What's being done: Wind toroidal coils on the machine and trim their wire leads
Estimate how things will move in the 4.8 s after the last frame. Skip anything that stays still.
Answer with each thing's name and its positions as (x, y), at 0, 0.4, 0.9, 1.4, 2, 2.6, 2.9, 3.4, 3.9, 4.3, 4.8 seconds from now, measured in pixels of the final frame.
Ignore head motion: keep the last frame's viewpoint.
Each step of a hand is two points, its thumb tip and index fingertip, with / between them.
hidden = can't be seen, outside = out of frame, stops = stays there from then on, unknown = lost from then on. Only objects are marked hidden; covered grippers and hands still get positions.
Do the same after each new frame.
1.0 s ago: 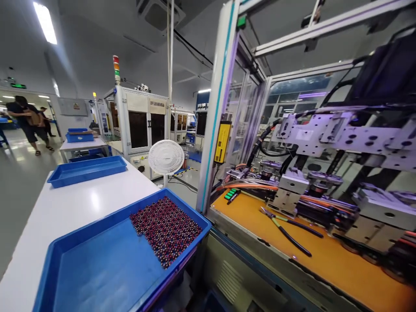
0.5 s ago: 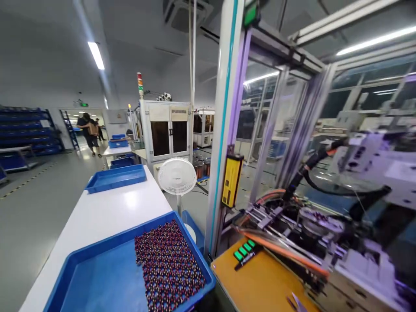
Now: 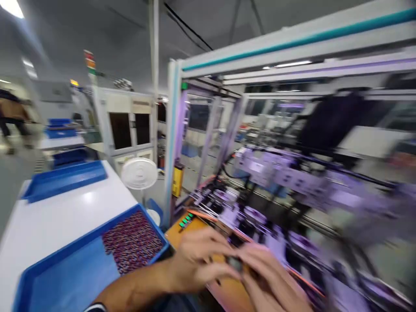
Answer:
black-handled wire cutters: (217, 247) (217, 247) (217, 247) (217, 247) (217, 247) (215, 257) (208, 255) (227, 261) (279, 200) (244, 196) (239, 195)
black unwound ring core: (235, 263) (266, 263) (263, 263) outside outside hidden hidden hidden hidden hidden hidden
left hand: (246, 289)/(246, 267) (267, 271)/(267, 256) (259, 262)/(253, 248) (222, 285)/(212, 278) (227, 274)/(219, 273) (211, 263)/(209, 266) (215, 248)/(222, 250) (226, 252)/(239, 256) (211, 252)/(210, 253) (210, 249)/(210, 249) (210, 248)/(211, 248)

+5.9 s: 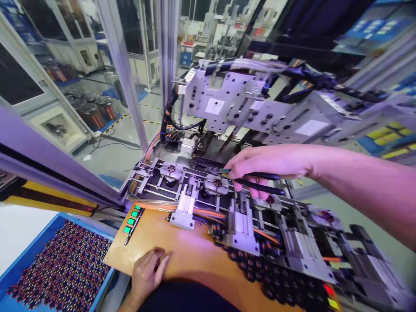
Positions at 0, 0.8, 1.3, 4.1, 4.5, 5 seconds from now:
black-handled wire cutters: (242, 178) (250, 189) (300, 188) outside (210, 282) (206, 264)
left hand: (165, 256)/(166, 256) (167, 253)/(167, 254) (168, 255)/(167, 254) (171, 253)/(168, 248) (205, 291)/(203, 281) (184, 276)/(188, 264)
right hand: (226, 181)/(236, 188) (236, 190)/(244, 196) (281, 190)/(278, 197) outside/(385, 249) (217, 295)/(202, 283) (225, 282)/(214, 277)

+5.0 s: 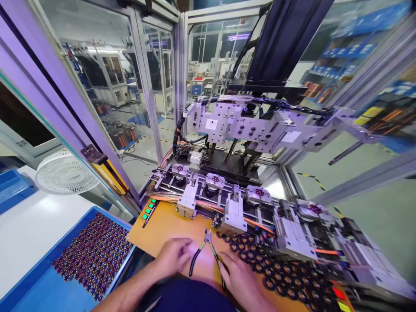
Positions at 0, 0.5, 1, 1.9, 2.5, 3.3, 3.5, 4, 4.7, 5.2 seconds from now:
copper-wound coil: (181, 169) (181, 169) (184, 172) (183, 232) (179, 231) (174, 229) stops
copper-wound coil: (215, 179) (214, 178) (214, 180) hidden hidden (182, 231) stops
copper-wound coil: (259, 192) (259, 192) (259, 192) (259, 192) (261, 186) (180, 233) (158, 245) (167, 234) stops
copper-wound coil: (315, 209) (315, 209) (315, 209) (315, 209) (316, 203) (235, 221) (217, 226) (174, 236) stops
black unwound ring core: hidden hidden hidden hidden hidden hidden hidden (248, 269) (234, 259) (207, 250)
left hand: (189, 252)/(193, 245) (182, 171)/(182, 166) (186, 172)/(187, 167) (184, 229)/(186, 225) (263, 195)/(262, 190) (198, 226)/(200, 230) (160, 248)/(160, 253) (163, 252)/(163, 248) (210, 263)/(213, 250) (210, 262)/(211, 241)
right hand: (224, 262)/(216, 260) (217, 183)/(216, 179) (212, 185)/(214, 184) (259, 228)/(249, 221) (310, 199)/(316, 199) (295, 231)/(286, 230) (197, 260)/(194, 265) (248, 275)/(242, 267) (239, 265)/(234, 263) (212, 256)/(207, 257)

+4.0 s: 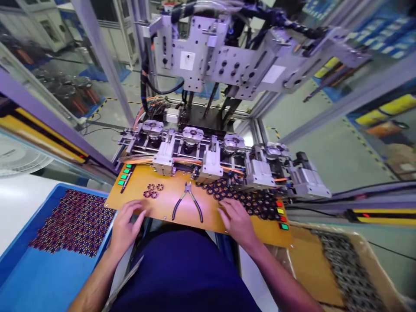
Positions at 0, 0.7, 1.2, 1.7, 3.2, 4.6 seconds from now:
black unwound ring core: (221, 205) (211, 201) (183, 199) (158, 166) hidden hidden
left hand: (144, 211)/(143, 207) (188, 209)/(191, 198) (187, 209)/(187, 191) (159, 193)/(151, 173) (152, 192)/(145, 179) (160, 139)/(160, 126)
right hand: (220, 209)/(216, 204) (214, 204)/(210, 204) (189, 204)/(184, 206) (163, 169)/(158, 173) unknown

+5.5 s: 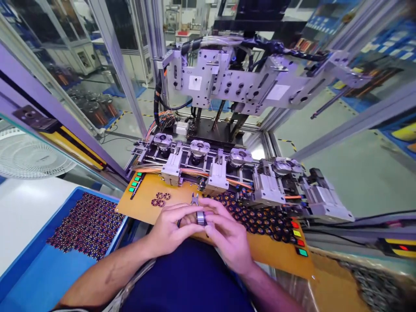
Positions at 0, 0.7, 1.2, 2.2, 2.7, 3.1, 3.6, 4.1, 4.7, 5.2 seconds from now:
black unwound ring core: (201, 218) (199, 140) stops
black unwound ring core: hidden hidden hidden hidden (253, 223) (228, 225) (212, 208) (247, 143) (246, 147) (253, 146)
left hand: (203, 225)/(207, 210) (155, 196)/(153, 189) (155, 196)/(154, 189) (152, 197)/(149, 190) (178, 206)/(177, 200) (229, 232)/(227, 223) (208, 215)/(214, 202) (150, 190)/(143, 185) (146, 192)/(141, 188) (146, 192)/(141, 187)
right hand: (205, 224)/(200, 223) (202, 142)/(198, 145) (202, 143)/(199, 148) (233, 176)/(220, 163) (250, 229)/(245, 224) (232, 231)/(229, 230) (213, 213)/(208, 213) (248, 148)/(243, 149) (251, 151)/(240, 152) (289, 172)/(273, 156)

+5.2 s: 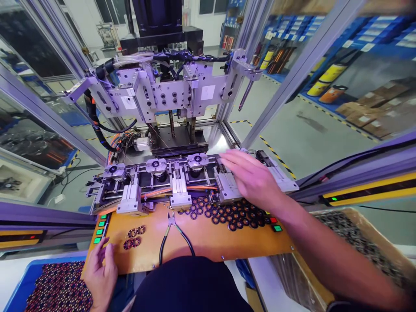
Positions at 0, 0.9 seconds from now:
left hand: (111, 245)/(106, 238) (201, 176)/(201, 160)
right hand: (234, 174)/(215, 164) (254, 248)/(243, 241)

